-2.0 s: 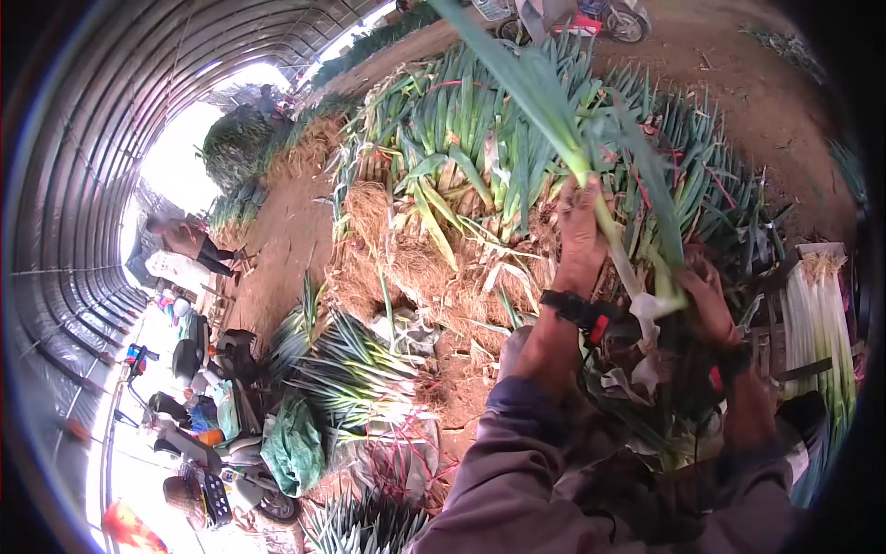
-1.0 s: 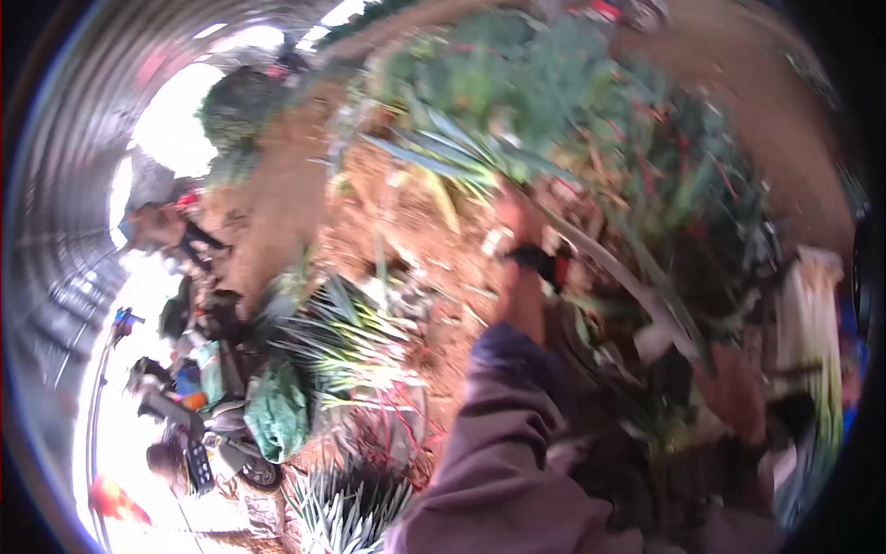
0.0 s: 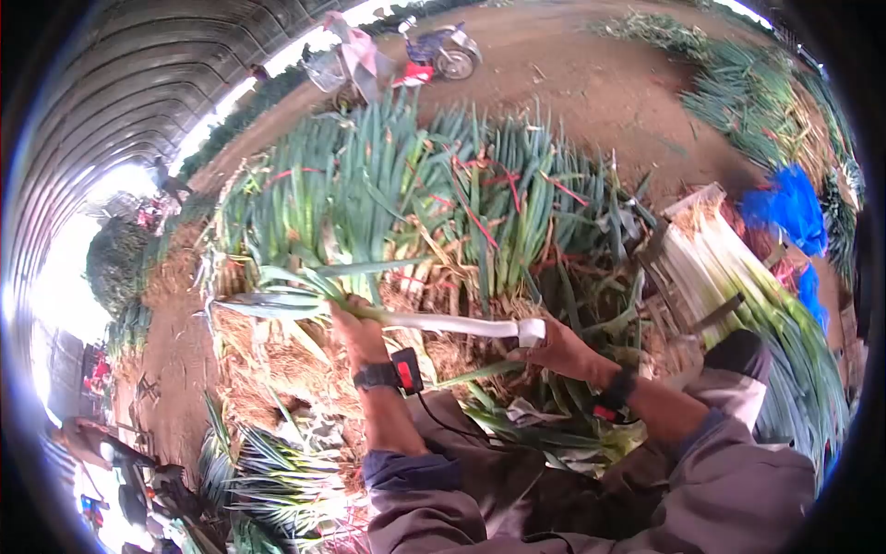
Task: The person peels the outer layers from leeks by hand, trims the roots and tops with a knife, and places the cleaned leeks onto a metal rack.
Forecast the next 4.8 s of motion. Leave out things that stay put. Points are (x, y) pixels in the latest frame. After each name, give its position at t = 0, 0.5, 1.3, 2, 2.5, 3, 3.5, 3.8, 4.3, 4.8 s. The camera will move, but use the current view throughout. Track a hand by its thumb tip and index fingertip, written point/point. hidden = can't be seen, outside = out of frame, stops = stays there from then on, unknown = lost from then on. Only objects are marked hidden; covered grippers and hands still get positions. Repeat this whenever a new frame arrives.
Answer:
leek with long white stalk: (374, 316) (403, 319) (403, 275) (405, 274) (404, 274) (726, 175) (829, 286) (775, 313) (806, 280) (786, 282)
left hand: (329, 296)/(346, 292) (368, 304)/(350, 292) (373, 260)/(377, 252) (392, 262)/(394, 253) (374, 270)/(382, 256) (538, 241)/(555, 238) (570, 252)/(574, 254) (564, 267)/(568, 270) (593, 260)/(595, 261) (591, 266)/(593, 268)
right hand: (517, 355)/(519, 316) (531, 362)/(529, 354) (609, 381)/(606, 372) (542, 242)/(544, 253) (518, 329)/(510, 291) (719, 178)/(710, 186) (826, 293)/(834, 285) (775, 325)/(783, 321) (810, 294)/(814, 288) (791, 296)/(795, 287)

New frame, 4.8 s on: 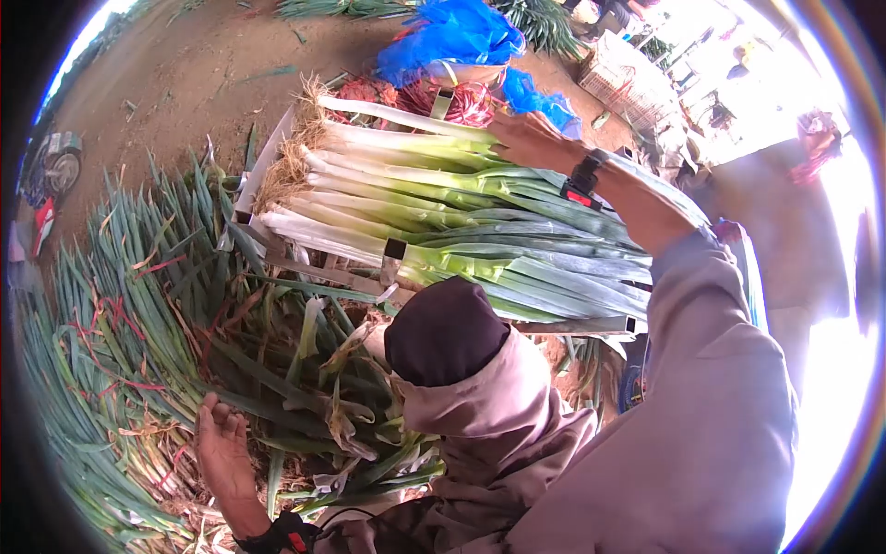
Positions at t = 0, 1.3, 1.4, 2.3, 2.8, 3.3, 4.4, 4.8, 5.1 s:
leek with long white stalk: (478, 137) (475, 164) (475, 164) (475, 164) hidden hidden hidden hidden hidden
long knife with orange handle: hidden hidden hidden (490, 328) (490, 328) (490, 328) hidden hidden (501, 349)
left hand: (200, 411)/(208, 396) (206, 418)/(216, 401) (209, 425)/(218, 407) (198, 438)/(205, 418) (182, 463)/(185, 443) (208, 454)/(202, 434) (178, 540)/(180, 530) (188, 509)/(189, 497) (186, 518)/(188, 505)
right hand: (497, 147)/(497, 133) (458, 281)/(467, 255) (459, 283)/(468, 251) (446, 273)/(448, 251) (503, 297)/(504, 251) (490, 369)/(482, 362) (433, 397)/(423, 398) (441, 393)/(429, 394) (468, 390)/(448, 393)

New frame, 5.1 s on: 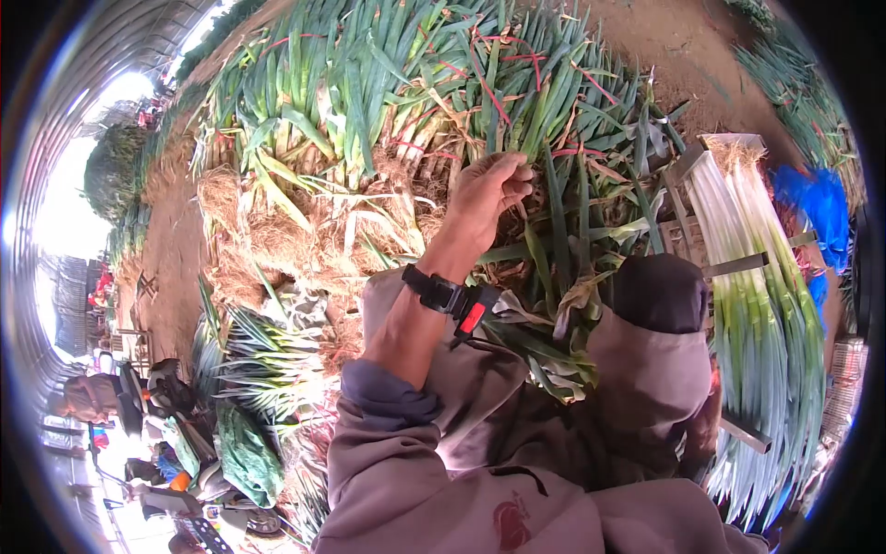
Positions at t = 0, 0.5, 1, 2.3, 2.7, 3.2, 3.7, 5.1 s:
long knife with orange handle: (712, 381) (761, 301) (543, 239) (615, 303) (639, 259) (603, 275) (616, 188) (532, 188)
bunch of loose leek leaves: (554, 229) (554, 229) (554, 229) (554, 229) (586, 217) (608, 294) (577, 290) hidden
left hand: (512, 157)/(522, 160) (488, 162)/(489, 149) (465, 149)/(461, 150) (527, 174)/(518, 174) (595, 247)/(595, 227) (610, 316)/(611, 316) (587, 244)/(585, 244) (366, 203)/(341, 179)
right hand: (704, 365)/(695, 354) (769, 320)/(741, 297) (555, 286)/(559, 289) (604, 332)/(600, 339) (632, 290)/(628, 296) (612, 293)/(606, 303) (615, 230)/(607, 242) (516, 233)/(518, 231)

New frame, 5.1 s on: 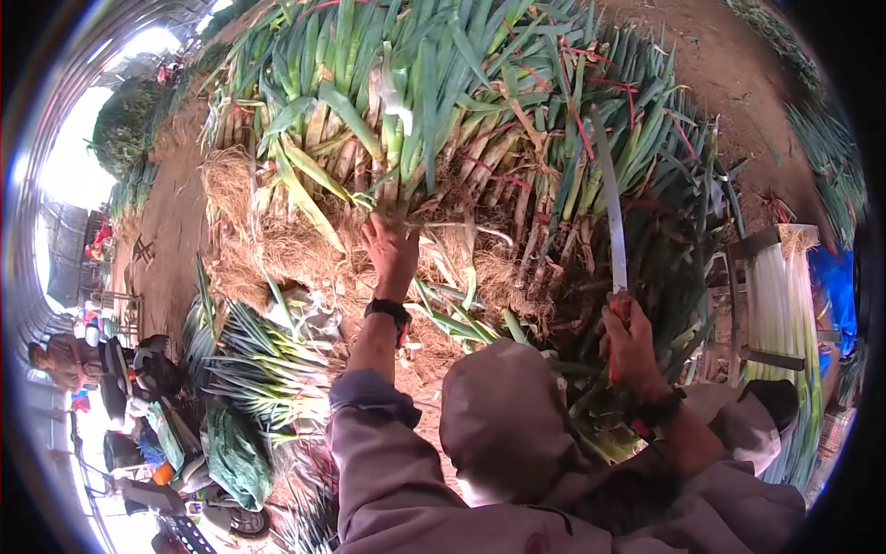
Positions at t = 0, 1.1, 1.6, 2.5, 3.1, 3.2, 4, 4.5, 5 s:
long knife with orange handle: (616, 249) (636, 248) (587, 255) (500, 275) (620, 285) (617, 283) hidden hidden hidden
leek with broad green leaves: (410, 150) (474, 124) (550, 163) stops
unpeeled leek with muddy roots: hidden (411, 126) (403, 118) (424, 128) (477, 134) (482, 143) hidden hidden hidden
left hand: (418, 227)/(391, 194) (486, 231)/(475, 225) (399, 206)/(396, 194) (411, 230)/(414, 222) (482, 269)/(474, 244) (482, 270)/(471, 248) (685, 197)/(669, 164) (727, 286)/(716, 264) (643, 217)/(628, 191)
right hand: (607, 313)/(606, 308) (617, 304)/(614, 301) (585, 325)/(585, 320) (494, 323)/(491, 341) (606, 353)/(597, 353) (611, 348)/(602, 349) (762, 494)/(777, 484) (678, 509)/(682, 507) (682, 425)/(683, 421)

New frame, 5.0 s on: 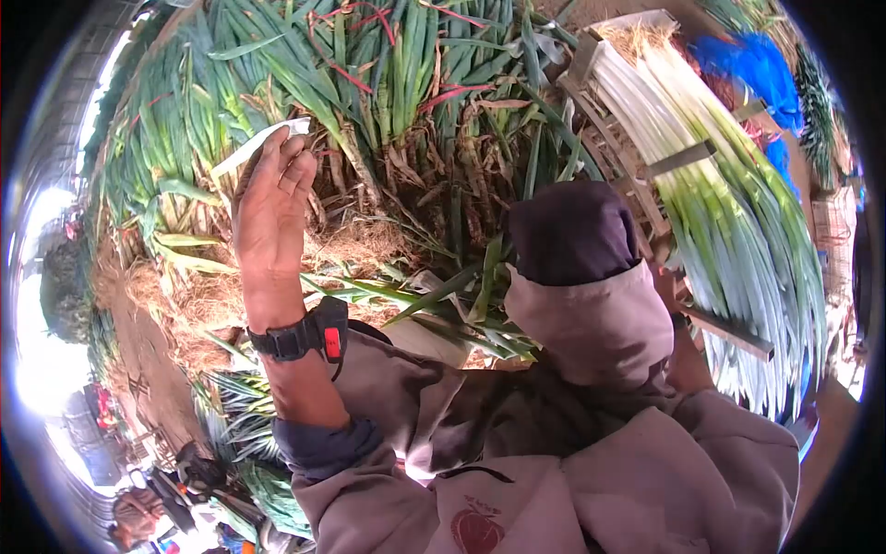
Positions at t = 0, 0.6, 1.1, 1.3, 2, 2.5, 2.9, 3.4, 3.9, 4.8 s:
leek with broad green leaves: (336, 132) (336, 132) (336, 132) (324, 141) (292, 136) (295, 169) (321, 151) (296, 170) (152, 214) (194, 216)
left hand: (271, 151)/(284, 132) (253, 164)/(264, 148) (211, 201)/(222, 182) (217, 187)/(229, 172) (238, 109)/(242, 87) (242, 148)/(243, 143) (231, 133)/(259, 107) (225, 142)/(248, 117) (116, 272)/(124, 244) (177, 216)/(180, 203)
right hand: (623, 277)/(626, 272) (300, 28)/(317, 35) (347, 173)/(363, 170) (340, 191)/(355, 179) (301, 156)/(313, 141) (477, 285)/(480, 276) (303, 174)/(304, 130) (302, 200)/(295, 185) (234, 245)/(224, 226) (325, 246)/(309, 227)

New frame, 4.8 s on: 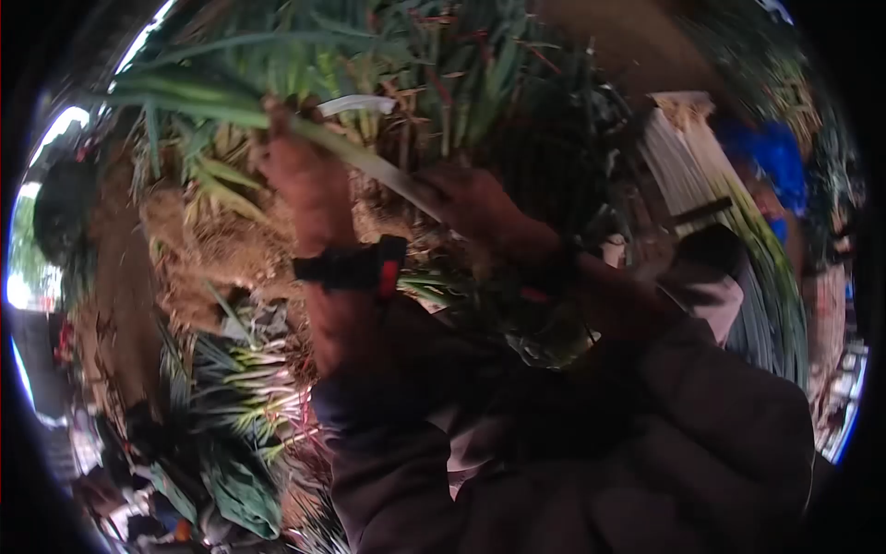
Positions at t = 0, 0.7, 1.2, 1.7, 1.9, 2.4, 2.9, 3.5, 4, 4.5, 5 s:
leek with broad green leaves: (298, 127) (440, 53) (451, 64) (438, 94) (428, 113) (447, 125) (343, 98) (518, 114) (356, 92) (725, 85) hidden
left hand: (296, 111)/(297, 104) (397, 49)/(407, 60) (391, 35)/(415, 31) (361, 49)/(368, 48) (362, 45)/(365, 50) (347, 134)/(332, 131) (301, 80)/(309, 74) (448, 106)/(447, 95) (299, 116)/(310, 105) (436, 80)/(472, 88) (535, 68)/(546, 83)
right hand: (430, 198)/(421, 176) (472, 147)/(475, 146) (540, 125)/(533, 127) (540, 259)/(545, 255) (545, 216)/(549, 207) (547, 260)/(550, 264) (567, 184)/(565, 156) (526, 97)/(513, 104) (519, 226)/(521, 211) (658, 58)/(637, 57) (837, 172)/(843, 167)

